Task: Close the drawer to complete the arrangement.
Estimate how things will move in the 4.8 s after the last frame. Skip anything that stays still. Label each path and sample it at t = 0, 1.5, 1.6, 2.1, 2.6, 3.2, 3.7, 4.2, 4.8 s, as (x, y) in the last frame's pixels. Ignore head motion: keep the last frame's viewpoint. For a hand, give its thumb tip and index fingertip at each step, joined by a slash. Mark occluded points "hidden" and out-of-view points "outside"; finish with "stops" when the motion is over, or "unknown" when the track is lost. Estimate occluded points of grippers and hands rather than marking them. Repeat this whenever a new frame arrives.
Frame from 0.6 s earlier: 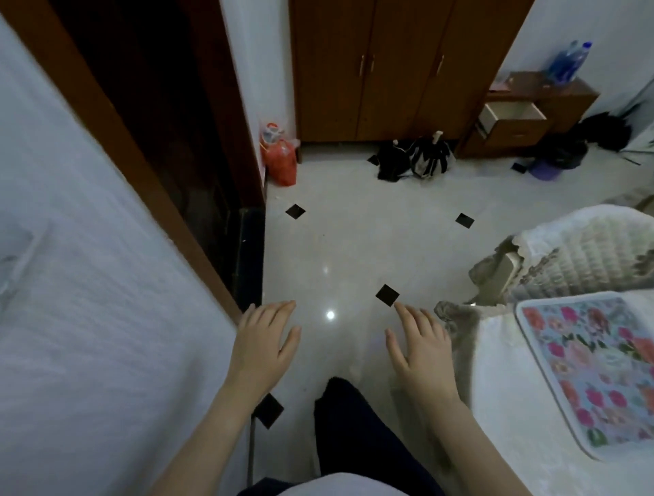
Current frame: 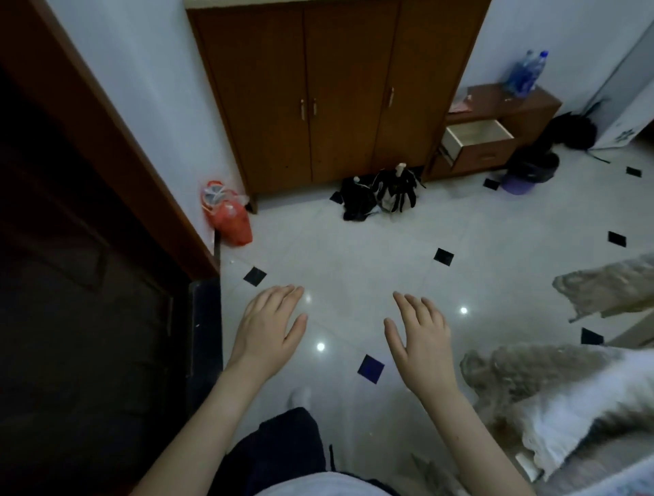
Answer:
brown wooden drawer with white sides: (480, 147) (480, 147) (480, 147) (480, 147) (480, 147) (480, 147) (474, 145) (473, 145) (466, 140)
left hand: (302, 313)/(299, 293) (552, 86)/(543, 92) (552, 84)/(543, 90) (562, 41)/(548, 49) (552, 62)/(543, 61) (497, 110)/(493, 103) (485, 120)/(484, 111) stops
right hand: (391, 319)/(398, 298) (591, 101)/(597, 99) (589, 98)/(594, 95) (597, 49)/(595, 50) (580, 59)/(576, 55) (518, 120)/(515, 117) (511, 141)/(509, 138) (507, 137)/(507, 134) (496, 128)/(498, 124)

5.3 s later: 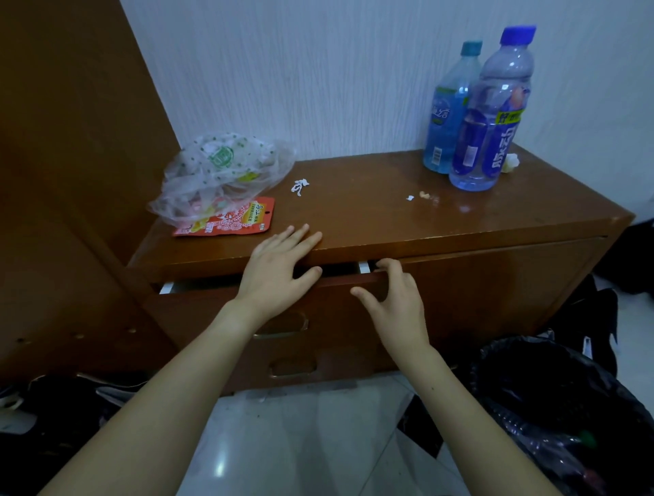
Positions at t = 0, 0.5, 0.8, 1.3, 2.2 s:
right hand: (354, 286)/(377, 262) (362, 287)/(376, 262) (363, 285)/(379, 261) (372, 286)/(394, 270) (367, 271)/(394, 269)

